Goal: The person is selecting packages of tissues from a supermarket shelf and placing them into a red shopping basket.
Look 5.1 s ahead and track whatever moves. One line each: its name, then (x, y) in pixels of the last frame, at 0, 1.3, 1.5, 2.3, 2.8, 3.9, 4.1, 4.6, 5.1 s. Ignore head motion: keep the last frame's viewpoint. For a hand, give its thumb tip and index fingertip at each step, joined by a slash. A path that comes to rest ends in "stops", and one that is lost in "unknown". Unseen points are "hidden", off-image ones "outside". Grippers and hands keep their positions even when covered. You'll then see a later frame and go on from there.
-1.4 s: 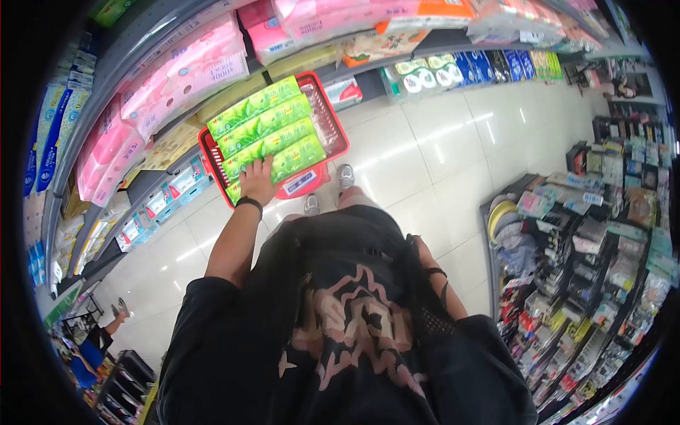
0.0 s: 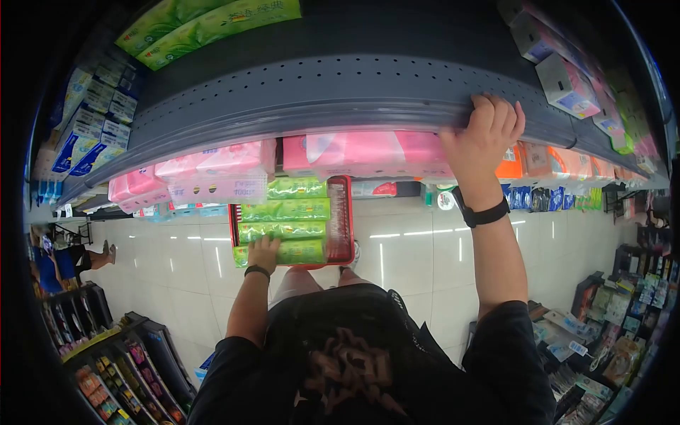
left hand: (273, 259)/(274, 238) (273, 251)/(277, 238) (273, 250)/(277, 239) (275, 254)/(276, 238) (274, 257)/(275, 239) (254, 295)/(242, 287) (272, 312)/(269, 306) (282, 349)/(276, 345) (291, 351)/(285, 351)
right hand: (453, 119)/(471, 97) (453, 122)/(474, 93) (457, 120)/(476, 92) (460, 117)/(478, 94) (449, 122)/(469, 102) (413, 156)/(447, 125) (319, 312)/(310, 302) (283, 276)/(281, 254) (295, 264)/(293, 247)

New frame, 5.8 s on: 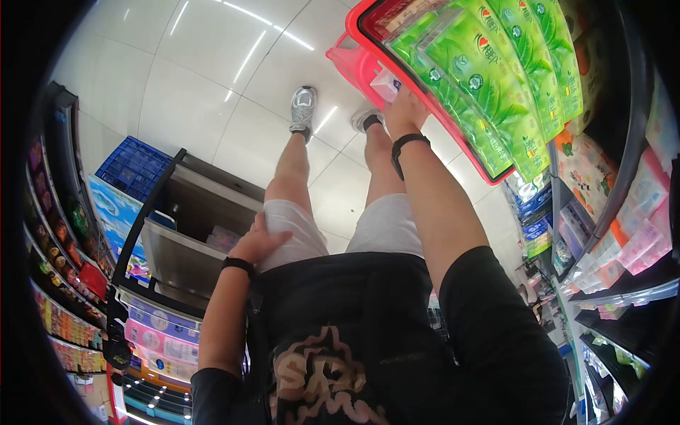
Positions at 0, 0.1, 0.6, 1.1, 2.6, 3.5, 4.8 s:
left hand: (290, 234)/(261, 211) (290, 235)/(262, 213) (294, 236)/(265, 212) (289, 234)/(263, 211) (267, 180)/(248, 171) (282, 196)/(262, 183) (338, 236)/(303, 217)
right hand: (383, 100)/(407, 75) (386, 104)/(407, 78) (389, 119)/(404, 87) (397, 147)/(405, 118) (629, 274)/(636, 270) unknown

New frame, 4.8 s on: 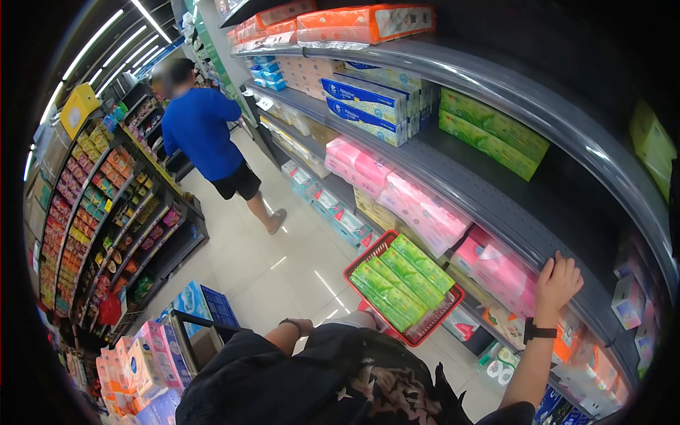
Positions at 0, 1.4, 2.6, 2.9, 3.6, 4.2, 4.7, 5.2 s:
left hand: (316, 334)/(307, 331) (320, 340)/(318, 337) (330, 314)/(325, 311) (330, 312)/(324, 309) (324, 325)/(322, 324) (295, 345)/(293, 343) (299, 327)/(291, 324) (286, 335)/(287, 328)
right hand: (551, 259)/(558, 250) (549, 262)/(556, 252) (547, 258)/(555, 253) (548, 257)/(553, 255) (545, 256)/(553, 253) (547, 256)/(556, 252) (355, 332)/(362, 328) (362, 319)/(376, 309)

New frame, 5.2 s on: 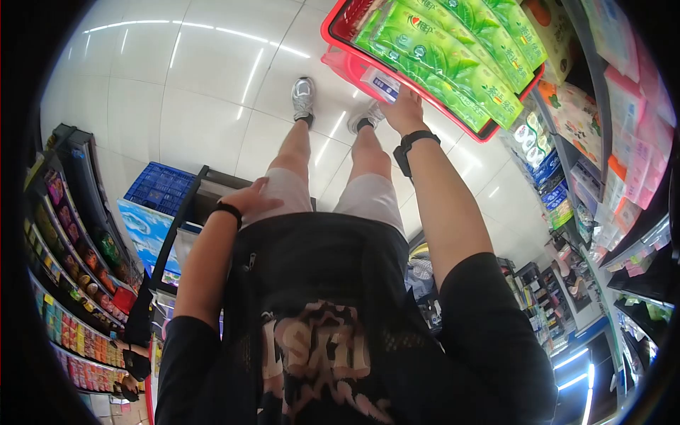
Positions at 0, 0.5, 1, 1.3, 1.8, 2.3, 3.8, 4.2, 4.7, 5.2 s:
right hand: (383, 104)/(401, 79) (375, 90)/(405, 81) (378, 68)/(387, 66) (395, 107)/(404, 102) unknown

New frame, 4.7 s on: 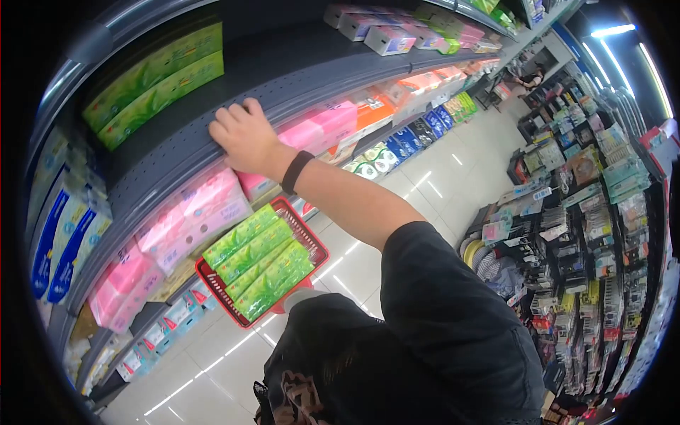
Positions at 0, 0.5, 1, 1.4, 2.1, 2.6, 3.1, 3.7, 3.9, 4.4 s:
left hand: (264, 364)/(263, 358) (263, 367)/(261, 362) (261, 338)/(258, 342) (263, 334)/(257, 334) (272, 378)/(268, 384) (273, 361)/(266, 356) (252, 352)/(248, 353) (252, 330)/(249, 329) (252, 328)/(249, 332) (248, 319)/(246, 317)
right hand: (228, 152)/(215, 135) (228, 142)/(219, 132) (223, 135)/(221, 126) (225, 136)/(220, 129) (223, 148)/(210, 131) (225, 145)/(212, 130) (221, 144)/(207, 130) (226, 138)/(213, 129) stops

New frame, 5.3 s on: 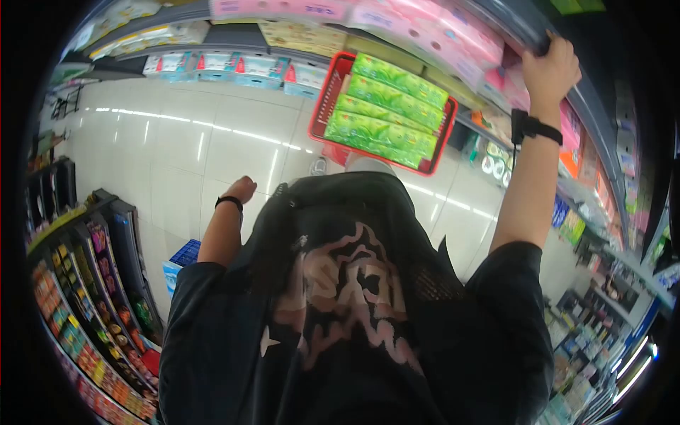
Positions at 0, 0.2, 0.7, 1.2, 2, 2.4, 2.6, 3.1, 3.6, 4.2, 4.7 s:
long green tissue pack: (381, 136) (381, 136) (381, 136) (381, 136) (381, 136) (393, 148) (385, 137) (523, 42) outside outside outside
left hand: (256, 185)/(251, 186) (247, 209)/(244, 210) (252, 228)/(251, 229) (248, 229)/(246, 228) (258, 194)/(253, 194) (268, 190)/(264, 191) (278, 189)/(271, 192) (275, 187)/(273, 190) (213, 190)/(209, 186) (237, 187)/(237, 192) (240, 197)/(241, 201)
right hand: (534, 48)/(546, 32) (537, 45)/(550, 31) (538, 57)/(550, 33) (540, 59)/(551, 35) (395, 147)/(410, 121) (393, 159)/(407, 138) (395, 168)/(412, 154) (557, 93)/(589, 79) (548, 0)/outside outside outside

